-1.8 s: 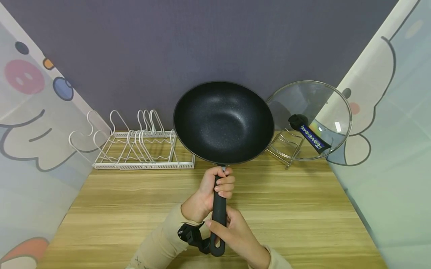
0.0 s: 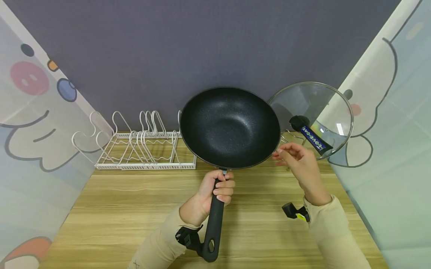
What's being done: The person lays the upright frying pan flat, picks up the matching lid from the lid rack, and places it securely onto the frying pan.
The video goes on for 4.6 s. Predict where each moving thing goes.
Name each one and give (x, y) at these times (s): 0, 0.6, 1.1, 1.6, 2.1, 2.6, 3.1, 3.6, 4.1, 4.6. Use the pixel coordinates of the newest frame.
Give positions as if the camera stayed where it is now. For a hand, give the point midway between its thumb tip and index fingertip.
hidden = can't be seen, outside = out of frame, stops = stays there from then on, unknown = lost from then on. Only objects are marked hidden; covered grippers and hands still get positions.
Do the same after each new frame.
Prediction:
black frying pan: (230, 130) (231, 131) (231, 133) (231, 134) (232, 137) (233, 138) (234, 139) (235, 140) (236, 142) (238, 145)
left hand: (224, 182) (224, 184) (223, 185) (222, 187) (221, 189) (221, 191) (222, 193) (223, 195) (223, 196) (225, 200)
right hand: (280, 152) (289, 134) (287, 125) (284, 118) (280, 114) (276, 112) (274, 113) (274, 116) (275, 118) (277, 120)

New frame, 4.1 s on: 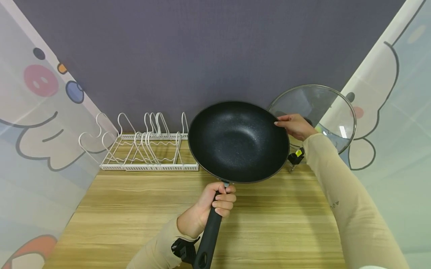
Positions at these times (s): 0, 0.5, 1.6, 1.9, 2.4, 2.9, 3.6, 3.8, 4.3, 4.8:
black frying pan: (238, 143) (240, 147) (242, 152) (242, 154) (243, 156) (244, 159) (242, 160) (242, 161) (242, 162) (242, 165)
left hand: (225, 197) (227, 201) (228, 205) (228, 207) (226, 209) (227, 212) (226, 214) (224, 213) stops
right hand: (277, 120) (279, 123) (281, 128) (280, 132) (282, 135) (282, 139) (281, 142) (281, 144) (281, 145) (283, 148)

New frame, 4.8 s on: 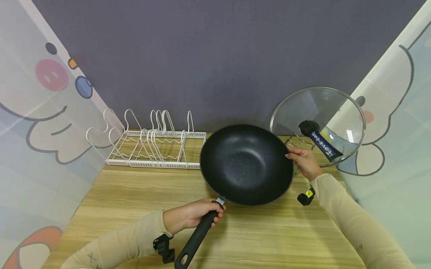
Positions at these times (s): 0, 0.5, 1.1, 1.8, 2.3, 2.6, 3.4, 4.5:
black frying pan: (246, 166) (245, 169) (244, 172) (245, 177) (247, 179) (248, 179) (248, 181) (243, 183)
left hand: (224, 215) (219, 216) (214, 217) (210, 221) (208, 220) (206, 221) (202, 217) (194, 213)
right hand: (289, 151) (288, 158) (287, 163) (292, 172) (293, 175) (294, 177) (293, 182) (288, 188)

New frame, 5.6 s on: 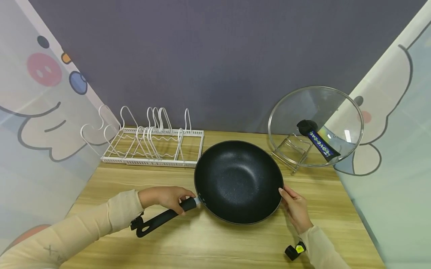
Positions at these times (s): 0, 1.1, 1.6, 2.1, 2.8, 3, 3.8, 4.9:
left hand: (188, 211) (185, 208) (187, 205) (197, 197) (214, 181) (218, 178) (237, 164) (260, 151)
right hand: (284, 190) (288, 183) (304, 171) (316, 164) (330, 149) (331, 145) (331, 137) (323, 137)

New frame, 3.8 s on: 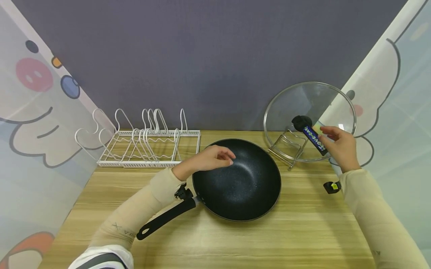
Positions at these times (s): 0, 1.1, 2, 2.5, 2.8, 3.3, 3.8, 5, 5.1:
left hand: (234, 163) (256, 149) (262, 145) (263, 143) (266, 144) (271, 141) (278, 140) stops
right hand: (325, 132) (318, 132) (310, 142) (310, 144) stops

